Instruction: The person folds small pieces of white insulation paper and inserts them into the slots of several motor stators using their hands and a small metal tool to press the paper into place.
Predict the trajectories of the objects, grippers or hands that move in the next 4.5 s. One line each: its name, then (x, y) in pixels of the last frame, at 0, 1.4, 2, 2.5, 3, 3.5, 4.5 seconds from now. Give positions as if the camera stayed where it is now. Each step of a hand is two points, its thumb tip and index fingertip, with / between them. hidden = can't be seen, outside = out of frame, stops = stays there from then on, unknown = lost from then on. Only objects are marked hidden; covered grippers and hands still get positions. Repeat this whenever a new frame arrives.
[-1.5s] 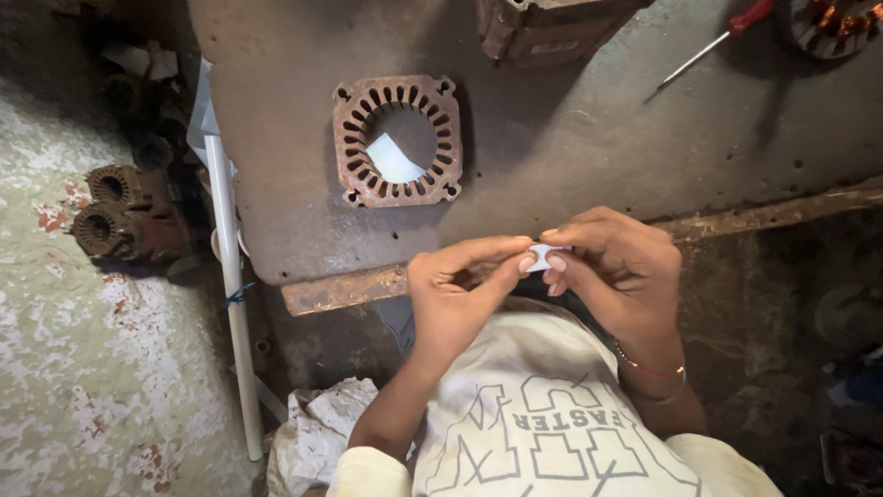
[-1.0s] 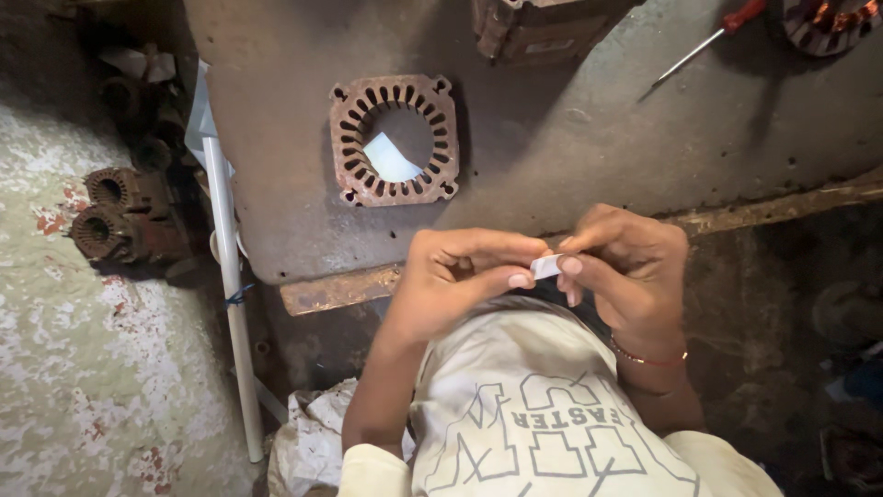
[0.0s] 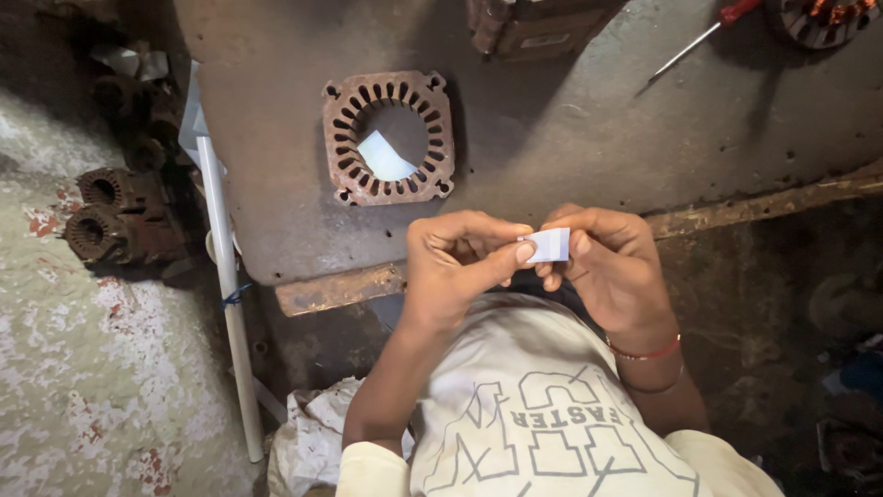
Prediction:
small folded white paper strip: (557, 246) (588, 177) (575, 174) (575, 170) (545, 207) (540, 230) (547, 231)
white insulation paper piece: hidden hidden hidden (394, 211) (410, 229) (524, 235) (539, 236)
right hand: (581, 233)/(548, 233) (592, 175)/(599, 164) (583, 173)/(588, 167) (582, 168)/(587, 162) (554, 207)/(560, 202) (535, 239)/(540, 213) (551, 232)/(555, 208)

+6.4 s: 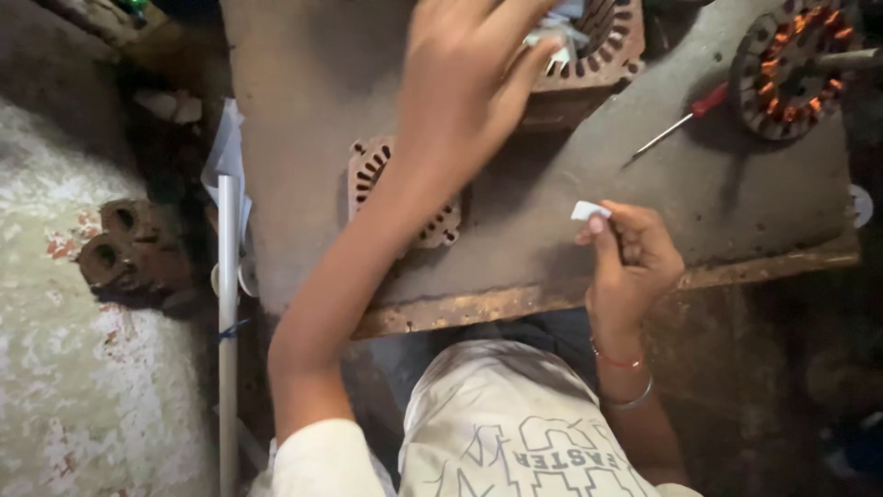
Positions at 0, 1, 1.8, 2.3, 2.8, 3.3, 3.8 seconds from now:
small folded white paper strip: (589, 211) (578, 210) (506, 298) (542, 259) (544, 259) (543, 273) (552, 270)
white insulation paper piece: hidden (402, 247) (486, 278) (529, 260) (536, 260) (538, 273) (543, 270)
left hand: (515, 85)/(514, 54) (414, 279)/(402, 259) (451, 295)/(479, 259) (523, 269)/(523, 240) (518, 266)/(522, 243) (525, 285)/(528, 258) (517, 275)/(516, 258)
right hand: (593, 215)/(602, 205) (585, 213)/(592, 206) (520, 291)/(522, 284) (547, 264)/(551, 241) (546, 260)/(550, 241) (557, 269)/(557, 257) (566, 265)/(549, 262)

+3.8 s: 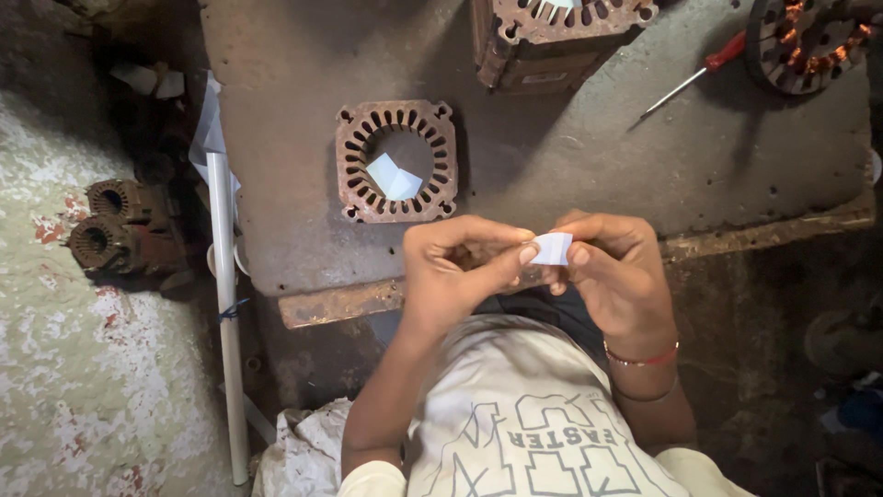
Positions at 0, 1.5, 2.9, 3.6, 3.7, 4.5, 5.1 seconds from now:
small folded white paper strip: (560, 248) (601, 204) (585, 191) (576, 194) (576, 194) (542, 252) (546, 254)
white insulation paper piece: (403, 185) hidden (405, 197) (389, 245) (390, 249) (528, 253) (534, 255)
right hand: (575, 243)/(557, 240) (599, 199)/(605, 191) (583, 189)/(590, 182) (576, 190)/(584, 183) (574, 189)/(581, 185) (531, 260)/(533, 240) (545, 252)/(543, 239)

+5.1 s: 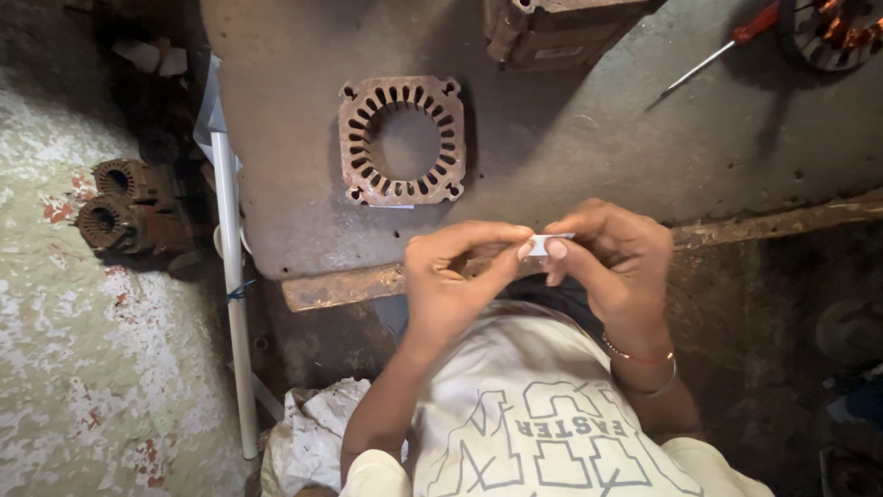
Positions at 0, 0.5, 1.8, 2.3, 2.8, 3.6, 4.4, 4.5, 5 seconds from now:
rusty square stator core: (402, 141) (402, 141) (402, 141) (402, 141) (402, 141) (400, 143) (416, 112) stops
small folded white paper strip: (555, 243) (550, 250) (605, 177) (596, 185) (595, 182) (586, 175) (591, 183) (590, 182) (539, 235)
white insulation paper piece: (393, 206) (393, 206) (393, 206) (393, 206) (393, 206) (393, 206) (423, 208) (426, 219) (536, 229)
left hand: (519, 252)/(520, 225) (533, 252)/(535, 232) (534, 67)/(538, 40) unknown
right hand: (554, 241)/(552, 228) (561, 243)/(559, 235) (605, 181)/(613, 172) (598, 186)/(603, 178) (594, 183)/(601, 174) (590, 175)/(599, 169) (593, 182)/(601, 176) (592, 184)/(601, 178) (540, 248)/(546, 233)

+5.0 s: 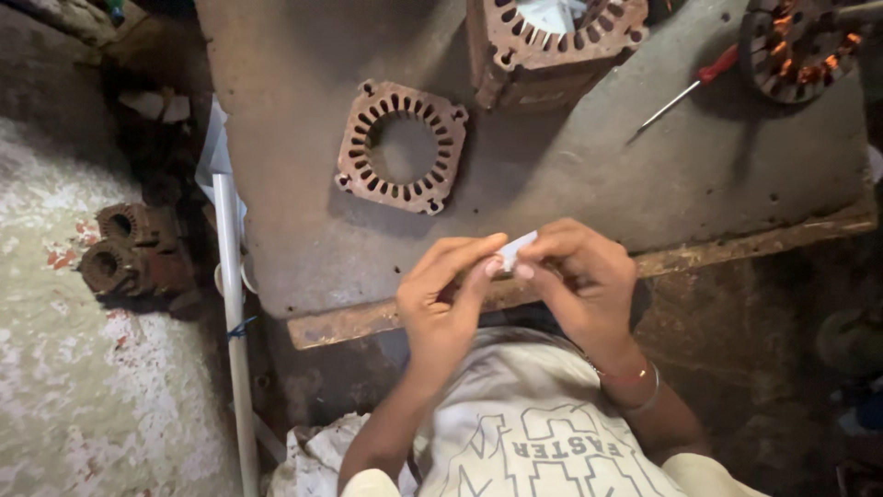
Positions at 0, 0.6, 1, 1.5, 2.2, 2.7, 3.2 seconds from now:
small folded white paper strip: (521, 257) (561, 263) (555, 264) (551, 289) (549, 272) (592, 217) (575, 221)
white insulation paper piece: (515, 250) (551, 265) (543, 267) (544, 290) (543, 275) (540, 219) hidden
left hand: (489, 264)/(492, 237) (523, 279)/(527, 255) (520, 272)/(521, 253) (527, 302)/(536, 272) (525, 283)/(522, 270) (513, 230)/(509, 207) (515, 66)/(517, 19)
right hand: (524, 270)/(528, 254) (558, 266)/(560, 246) (553, 265)/(556, 248) (564, 287)/(564, 275) (559, 275)/(548, 273) (595, 228)/(601, 214) (585, 223)/(589, 212)

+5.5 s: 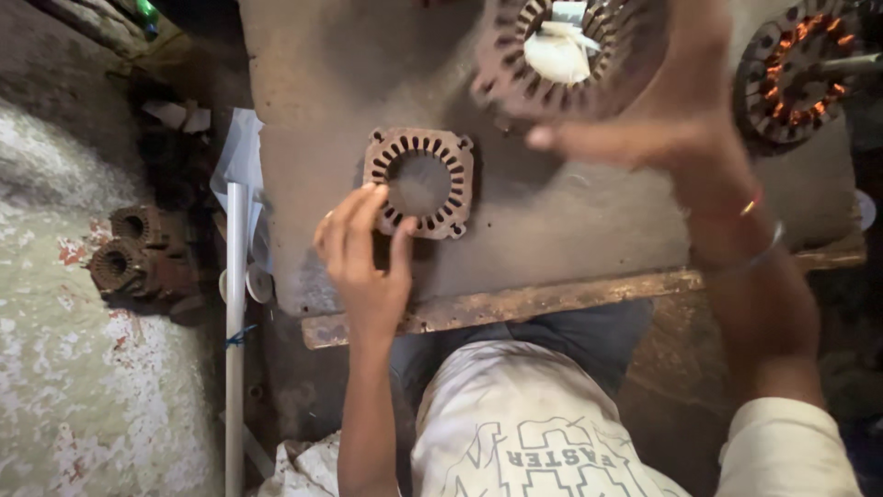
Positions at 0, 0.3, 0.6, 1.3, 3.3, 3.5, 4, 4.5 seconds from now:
rusty square stator core: (573, 41) (428, 173) (415, 172) (412, 170) (408, 178) stops
red-handled screwdriver: (682, 120) (682, 120) (682, 120) (682, 120) (698, 173) (698, 175) (704, 172) hidden
bunch of white paper pieces: hidden hidden hidden hidden hidden (585, 181) (552, 164) (544, 185)
left hand: (411, 221)/(381, 191) (363, 220)/(341, 190) (358, 219)/(344, 188) (378, 226)/(346, 194) unknown
right hand: (532, 149)/outside (430, 243)/(438, 135) (414, 237)/(414, 140) (409, 232)/(413, 140) (688, 185)/(694, 186) (692, 185)/(699, 183) (700, 187)/(706, 172) (617, 269)/(616, 243)

